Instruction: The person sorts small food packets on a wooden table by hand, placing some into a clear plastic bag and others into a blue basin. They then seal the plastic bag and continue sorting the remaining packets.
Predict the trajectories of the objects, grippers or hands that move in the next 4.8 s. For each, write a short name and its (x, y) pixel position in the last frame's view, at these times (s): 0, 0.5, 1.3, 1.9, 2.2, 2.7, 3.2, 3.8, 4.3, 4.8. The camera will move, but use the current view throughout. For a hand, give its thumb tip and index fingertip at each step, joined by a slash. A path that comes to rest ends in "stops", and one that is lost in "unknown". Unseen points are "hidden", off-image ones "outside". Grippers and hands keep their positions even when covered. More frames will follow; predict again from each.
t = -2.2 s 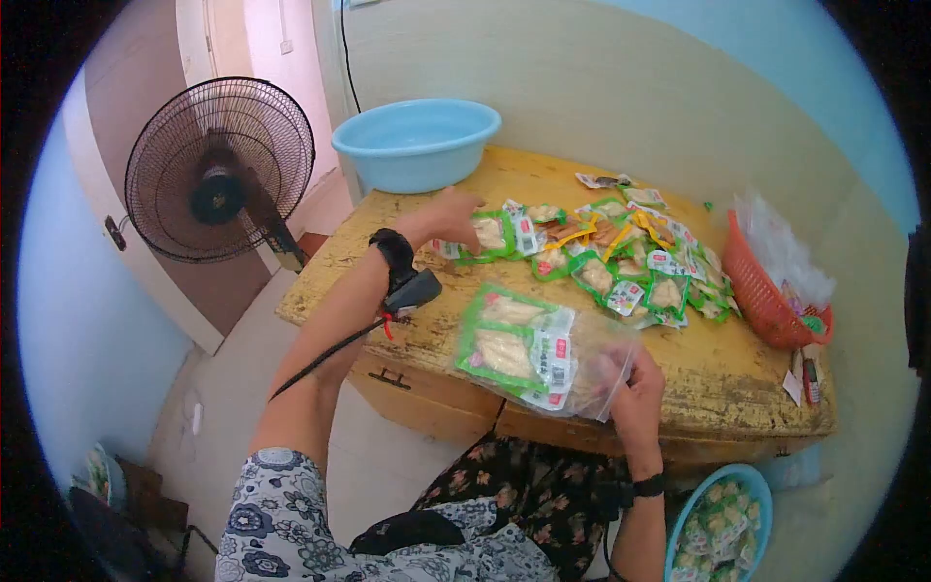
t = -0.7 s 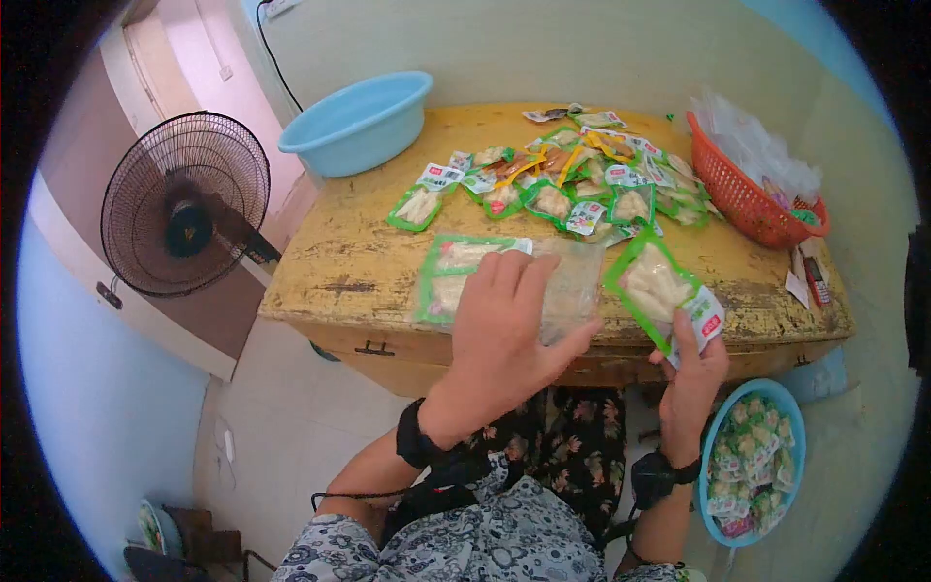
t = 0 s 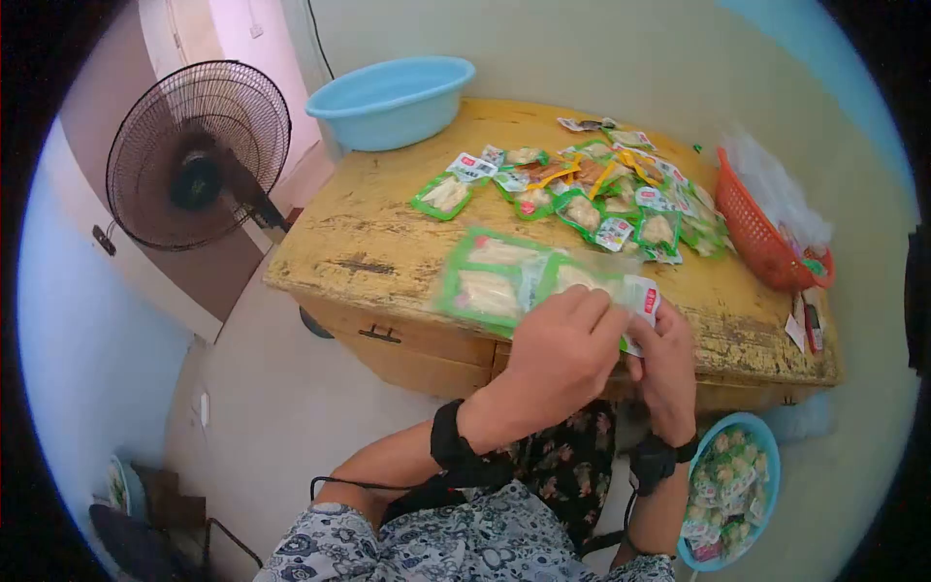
clear zip plastic bag: (535, 287) (516, 279) (537, 278) (561, 285) (578, 294) (578, 294) (570, 292) (556, 295) (571, 306) (578, 282)
green food packet: (599, 292) (539, 265) (519, 253) (533, 252) (530, 254) (533, 255) (535, 256) (539, 262) (541, 260) (555, 243)
green food packet: (452, 186) (452, 186) (452, 186) (456, 178) (510, 197) (693, 304) (665, 331) (549, 306) (549, 310) (555, 280)
left hand: (609, 339)/(612, 328) (614, 348)/(616, 319) (494, 279)/(483, 253) (452, 199)/(428, 151) (487, 212)/(468, 148) (606, 297)/(601, 218) (617, 325)/(608, 312) (631, 359)/(632, 329) (514, 348)/(521, 255) (539, 307)/(534, 221)
right hand: (628, 310)/(622, 303) (584, 286)/(586, 270) (607, 282)/(611, 272) (622, 293)/(623, 282) (670, 293)/(674, 280) (708, 331)/(708, 324) (680, 345)/(675, 341) (612, 323)/(599, 325) (595, 318)/(603, 301) (628, 290)/(631, 281)

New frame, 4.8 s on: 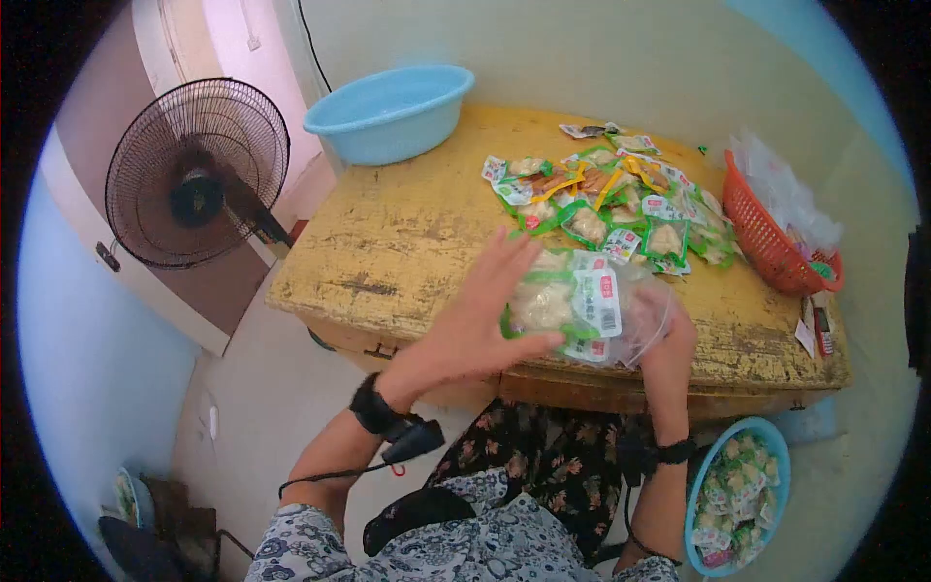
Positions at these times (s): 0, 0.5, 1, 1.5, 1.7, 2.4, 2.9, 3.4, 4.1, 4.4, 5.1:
clear zip plastic bag: (585, 306) (592, 306) (600, 305) (610, 321) (610, 321) (597, 304) (594, 303) (583, 306) (602, 311) (588, 307) (584, 316)
green food packet: (560, 262) (556, 262) (561, 261) (572, 267) (579, 271) (567, 268) (571, 270) hidden hidden hidden hidden
green food packet: (560, 304) (565, 306) (572, 307) (579, 320) (566, 318) (530, 314) (549, 311) (535, 325) hidden hidden hidden
green food packet: (537, 214) (544, 204) (534, 188) (628, 264) (648, 343) (700, 346) (666, 334) (591, 291) (582, 291) (571, 284) (572, 285)
left hand: (545, 329)/(538, 241) (551, 234)/(528, 202) (523, 196)/(503, 189) (543, 256)/(581, 234) (584, 334)/(625, 317) (638, 353)/(626, 316) (637, 356)/(636, 349) (643, 387)/(653, 368) (566, 325)/(570, 254) (568, 312)/(561, 246) (573, 290)/(549, 244)
right hand: (636, 307)/(639, 297) (643, 317)/(641, 304) (644, 318)/(645, 303) (710, 325)/(694, 308) (710, 324)/(694, 293) (722, 348)/(726, 342) (695, 332)/(694, 327) (631, 297)/(632, 283) (632, 288)/(634, 262) (624, 278)/(632, 257) (625, 349)/(625, 323)

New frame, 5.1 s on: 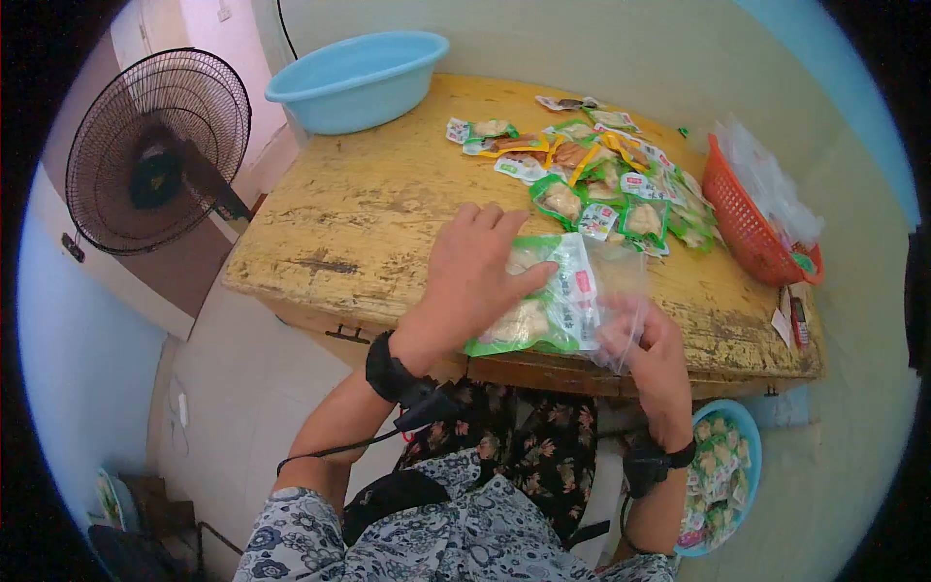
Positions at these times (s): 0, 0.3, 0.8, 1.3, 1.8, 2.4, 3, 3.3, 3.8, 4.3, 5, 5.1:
clear zip plastic bag: (560, 298) (559, 295) (548, 237) (556, 210) (567, 184) (573, 209) (583, 236) (582, 242) (581, 225) (579, 227) (565, 224) (567, 224)
left hand: (549, 270)/(524, 219) (546, 264)/(512, 221) (503, 233)/(477, 185) (499, 265)/(456, 173) (536, 265)/(517, 219) (545, 284)/(531, 249) (549, 308)/(536, 227) (544, 301)/(529, 232) (549, 291)/(543, 240) (546, 297)/(549, 241) stops
right hand: (604, 334)/(603, 306) (650, 316)/(668, 281) (615, 205)/(634, 140) (616, 185)/(609, 153) (665, 249)/(677, 225) (633, 288)/(638, 269) (583, 308)/(593, 258) (579, 298)/(602, 238) (571, 294)/(586, 243) (640, 224)/(636, 202) (604, 171)/(610, 155) (618, 162)/(619, 151)

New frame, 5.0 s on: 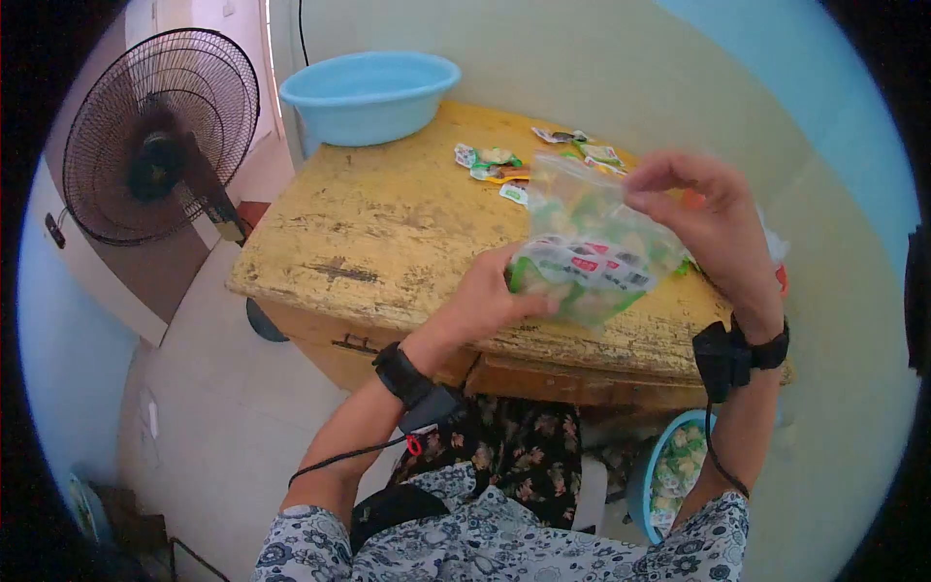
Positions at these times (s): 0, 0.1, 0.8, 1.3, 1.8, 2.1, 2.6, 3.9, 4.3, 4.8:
clear zip plastic bag: (589, 244) (591, 244) (611, 248) (626, 247) (637, 250) (639, 252) (631, 257) (614, 263) (593, 287) (586, 285)
left hand: (559, 307)/(560, 255) (561, 308)/(562, 257) (588, 218)/(586, 188) (578, 174)/(585, 177) (583, 150)/(589, 155) (582, 152)/(590, 162) (576, 201)/(582, 208) (560, 179)/(559, 179) (540, 224)/(546, 210) (548, 309)/(550, 264)
right hand: (631, 204)/(634, 191) (642, 197)/(642, 189) (656, 191)/(654, 179) (703, 230)/(698, 229) (716, 222)/(703, 219) (715, 221)/(705, 215) (718, 217)/(704, 210) (678, 225)/(672, 229) (640, 271)/(633, 269) (665, 237)/(659, 234)

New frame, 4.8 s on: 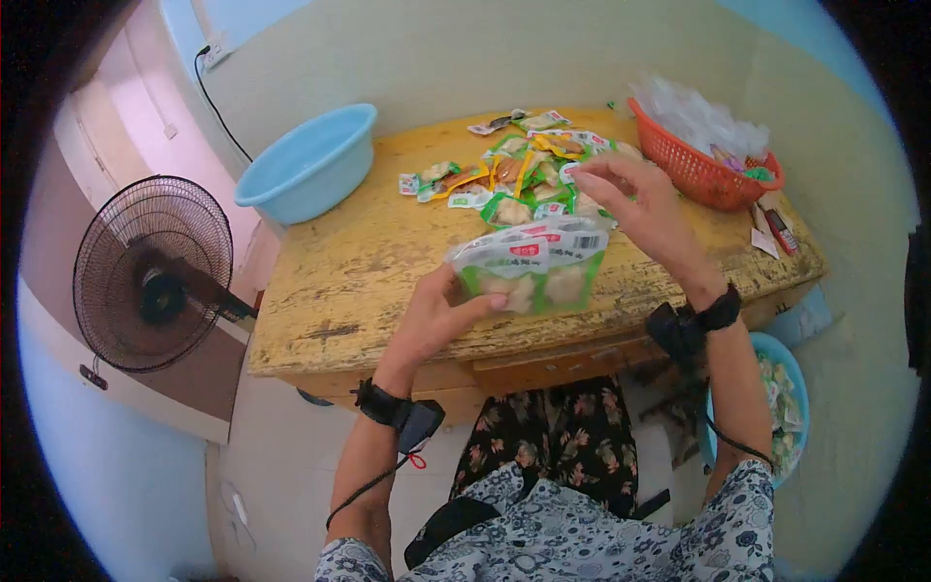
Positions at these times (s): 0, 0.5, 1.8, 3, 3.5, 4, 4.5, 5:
clear zip plastic bag: (531, 266) (543, 260) (773, 453) stops
clear zip plastic bag: hidden hidden hidden hidden hidden (691, 111) (697, 101) (551, 193)
left hand: (501, 303)/(494, 258) (498, 300)/(490, 254) (494, 278)/(487, 246) (495, 295)/(493, 258) (630, 132)/(626, 117) (687, 136)/(674, 126) (672, 88)/(662, 73) (490, 186)/(466, 168)
right hand: (580, 187)/(581, 185) (554, 229)/(572, 235) (768, 475)/(766, 477) (699, 272)/(699, 258) (687, 276)/(687, 257) stops

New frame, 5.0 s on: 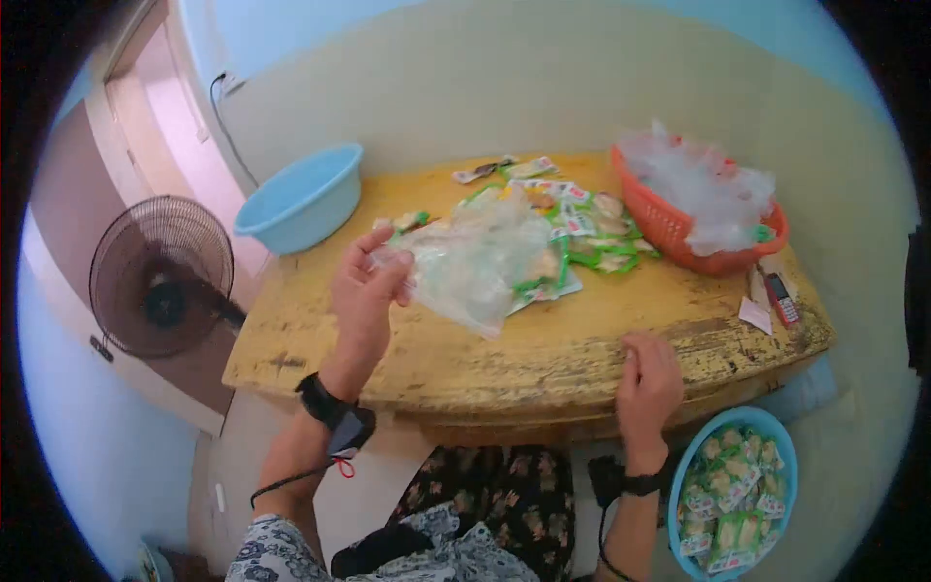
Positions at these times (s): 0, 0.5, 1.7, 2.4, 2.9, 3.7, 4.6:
clear zip plastic bag: (473, 262) (415, 391) (338, 375) (313, 372) (322, 355) (364, 342) (356, 356)
green food packet: (543, 262) (543, 262) (543, 262) (543, 262) (543, 262) (539, 261) (448, 344)
left hand: (403, 255)/(390, 233) (382, 368)/(366, 315) (285, 386)/(258, 323) (301, 385)/(305, 383) (327, 341)/(329, 343) (384, 345)/(386, 345) (396, 353)/(391, 353)
right hand: (636, 354)/(632, 340) (429, 387)/(419, 365) (370, 398)/(373, 394) (374, 353)/(375, 334) (344, 325)/(353, 317) (557, 253)/(580, 218) (469, 360)/(485, 331)

